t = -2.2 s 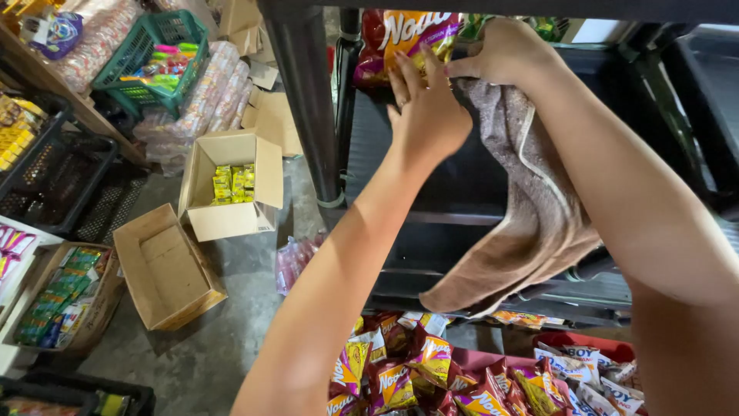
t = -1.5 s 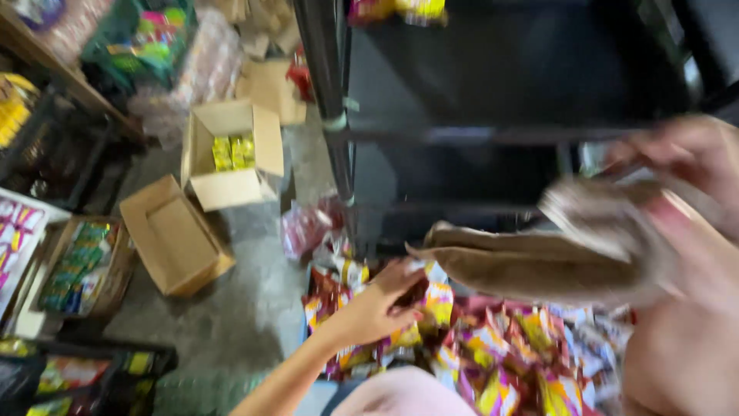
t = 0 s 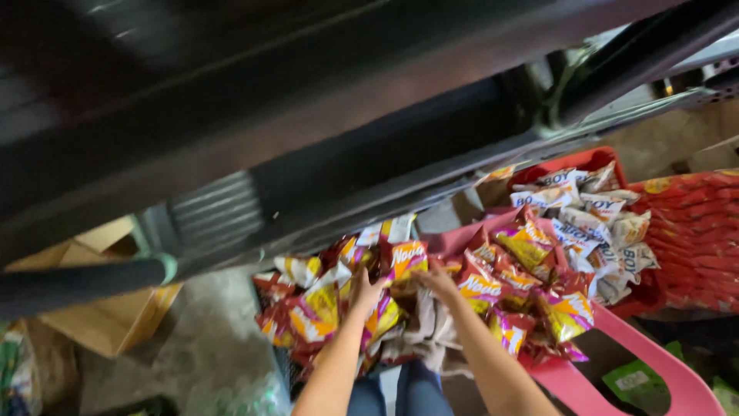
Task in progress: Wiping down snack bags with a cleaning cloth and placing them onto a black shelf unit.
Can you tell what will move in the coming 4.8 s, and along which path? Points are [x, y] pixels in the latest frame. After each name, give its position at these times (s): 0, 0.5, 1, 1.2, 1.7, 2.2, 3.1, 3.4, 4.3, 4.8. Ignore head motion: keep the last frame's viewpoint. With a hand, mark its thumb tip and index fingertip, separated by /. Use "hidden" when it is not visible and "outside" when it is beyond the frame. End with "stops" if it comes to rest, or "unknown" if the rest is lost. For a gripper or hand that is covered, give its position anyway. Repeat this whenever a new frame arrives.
brown cleaning cloth: [430, 329] [423, 339] [470, 331] [508, 360] outside outside [417, 404] [434, 387] [489, 414] [465, 358]
red and yellow Nova snack bag: [406, 263] [396, 276] [419, 283] [447, 298] [473, 358] [444, 362] [404, 360] [408, 348] [446, 414] [448, 411]
left hand: [386, 277]/[368, 267] [394, 280]/[378, 285] [416, 298]/[419, 299] [444, 320]/[439, 298] [453, 370]/[440, 346] [452, 372]/[429, 346] [418, 376]/[395, 342] [411, 361]/[400, 340] outside/[432, 385] outside/[439, 393]
right hand: [412, 275]/[419, 256] [398, 283]/[408, 275] [441, 283]/[437, 275] [474, 303]/[470, 271] [520, 379]/[503, 333] outside outside/[425, 407] [458, 407]/[445, 384] outside/[488, 406] [481, 371]/[468, 356]

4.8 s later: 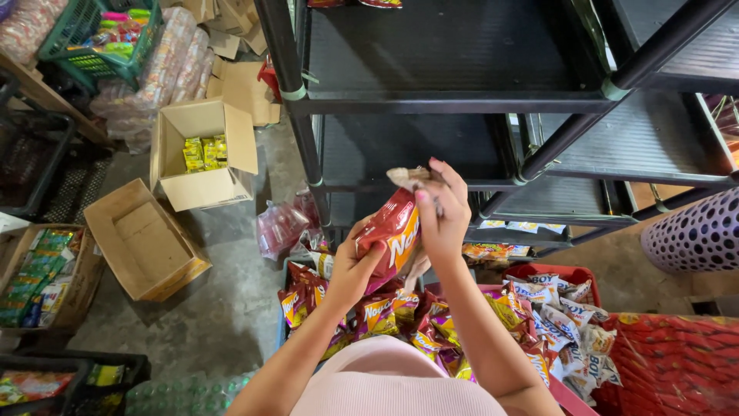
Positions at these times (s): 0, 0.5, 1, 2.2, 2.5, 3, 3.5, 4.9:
brown cleaning cloth: [413, 183] [366, 211] [405, 179] [429, 216] [448, 205] [455, 208] [358, 233] [434, 191]
red and yellow Nova snack bag: [390, 237] [384, 218] [386, 237] [387, 241] [395, 248] [398, 256] [381, 235] [422, 222]
left hand: [388, 247]/[389, 225] [370, 245]/[375, 234] [383, 246]/[381, 218] [378, 267]/[371, 258] [354, 341]/[356, 231] [400, 268]/[392, 224] [378, 257]/[387, 252] [437, 236]/[424, 212]
right hand: [420, 190]/[416, 188] [365, 234]/[363, 208] [417, 189]/[409, 171] [451, 200]/[411, 205] [440, 211]/[444, 197] [446, 206]/[447, 211] [356, 253]/[357, 239] [440, 211]/[440, 208]

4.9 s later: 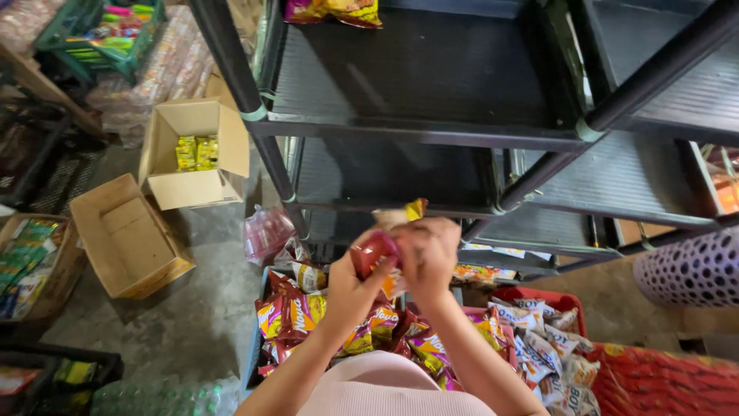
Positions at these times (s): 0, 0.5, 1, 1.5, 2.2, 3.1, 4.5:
brown cleaning cloth: [393, 220] [355, 246] [378, 222] [396, 220] [369, 244] [381, 324] [316, 243]
red and yellow Nova snack bag: [381, 248] [357, 242] [350, 260] [354, 257] [337, 234] [355, 268] [337, 260]
left hand: [395, 264]/[384, 238] [355, 252]/[350, 245] [334, 271]/[328, 251] [336, 261]/[334, 248] [311, 241]/[314, 233] [308, 255]/[325, 250] [309, 256]/[311, 232]
right hand: [396, 241]/[398, 236] [368, 268]/[365, 266] [384, 236]/[385, 231] [395, 221]/[397, 216] [370, 259]/[368, 245] [382, 284]/[383, 257] [320, 261]/[322, 250]

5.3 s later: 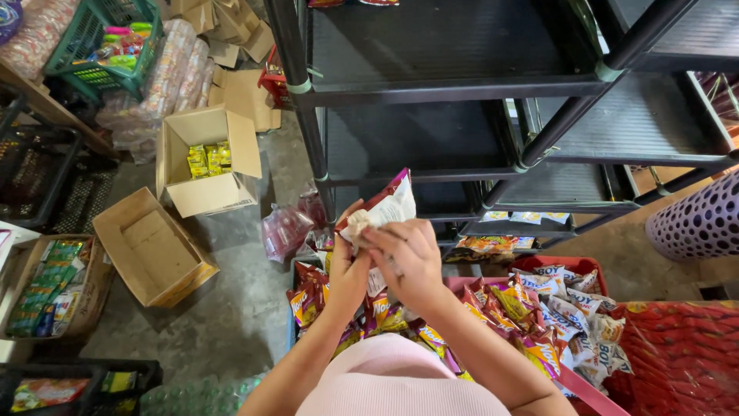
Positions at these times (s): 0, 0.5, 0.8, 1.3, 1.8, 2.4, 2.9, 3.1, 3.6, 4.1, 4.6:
brown cleaning cloth: [360, 224] [389, 196] [379, 205] [394, 244] [398, 226] [379, 231] [380, 248] [388, 244] [414, 260] [412, 225] [376, 217]
red and yellow Nova snack bag: [385, 220] [373, 237] [375, 235] [361, 228] [363, 229] [367, 210] [360, 211] [370, 224] [358, 224] [373, 235] [371, 230]
left hand: [370, 239]/[359, 205] [362, 242]/[356, 214] [371, 249]/[364, 216] [347, 228]/[337, 209] [343, 228]/[334, 216] [333, 207]/[324, 205] [320, 210]/[328, 203] [328, 221]/[352, 217] [324, 237]/[328, 222] [352, 241]/[346, 228] [352, 256]/[350, 245]
right hand: [368, 244]/[366, 233] [392, 208]/[399, 208] [386, 211]/[384, 200] [389, 225]/[379, 232] [396, 200]/[398, 193] [385, 239]/[381, 228] [390, 258]/[372, 259] [396, 251]/[385, 262] [424, 233]/[420, 224] [405, 214]/[402, 204] [385, 231]/[378, 222]

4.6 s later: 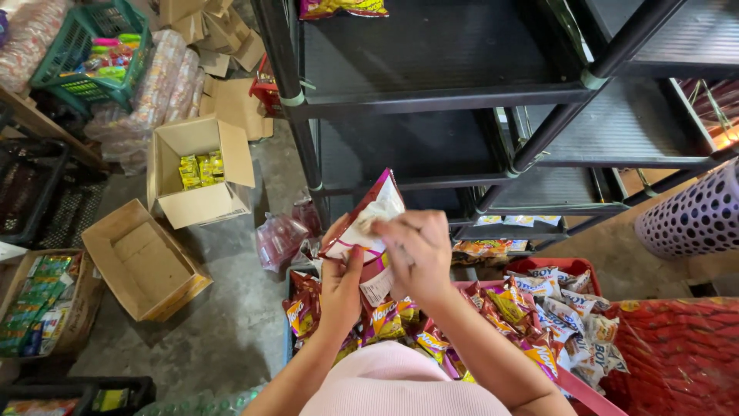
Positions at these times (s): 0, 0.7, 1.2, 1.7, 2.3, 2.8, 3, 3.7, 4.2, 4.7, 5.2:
brown cleaning cloth: [372, 220] [390, 204] [409, 277] [413, 246] [332, 231] [354, 305] [372, 302] [324, 250] [374, 297] [386, 290] [417, 285]
red and yellow Nova snack bag: [367, 233] [372, 248] [364, 245] [354, 243] [353, 213] [325, 212] [322, 214] [337, 210] [311, 206] [351, 226] [387, 237]
left hand: [348, 259]/[346, 248] [356, 259]/[349, 227] [347, 262]/[333, 227] [326, 250]/[321, 231] [305, 236]/[332, 224] [267, 213]/[296, 201] [272, 217]/[300, 204] [283, 219]/[312, 201] [240, 209]/[277, 190] [301, 215]/[332, 201] [367, 275]/[357, 212]
right hand: [381, 233]/[374, 225] [402, 214]/[397, 201] [414, 226]/[409, 215] [404, 224]/[399, 210] [339, 255]/[327, 243] [361, 292]/[341, 283] [380, 272]/[357, 269] [336, 277]/[322, 265] [387, 268]/[385, 262] [386, 248]/[382, 223] [413, 247]/[410, 237]

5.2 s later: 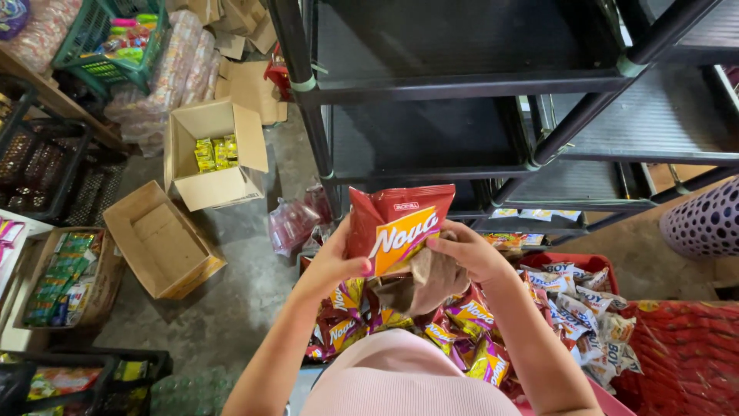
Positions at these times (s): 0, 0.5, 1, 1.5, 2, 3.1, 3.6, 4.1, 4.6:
brown cleaning cloth: [427, 281] [448, 256] [409, 240] [399, 243] [433, 251] [432, 233] [387, 245] [424, 254] [430, 237]
red and yellow Nova snack bag: [398, 231] [382, 235] [378, 224] [396, 220] [395, 232] [393, 232] [390, 215] [381, 226] [385, 226]
left hand: [377, 270]/[368, 205] [358, 230]/[357, 227] [368, 235]/[371, 240] [386, 254]/[386, 222] [385, 244]/[382, 221] [379, 239]/[388, 239] [362, 229]/[369, 233] [350, 227]/[354, 220] [363, 232]/[363, 226]
right hand: [424, 243]/[421, 232] [480, 206]/[453, 204] [390, 232]/[399, 213] [387, 228]/[389, 224] [426, 214]/[431, 214] [427, 205]/[430, 206] [378, 264]/[375, 261] [440, 202]/[441, 206] [420, 238]/[419, 237]

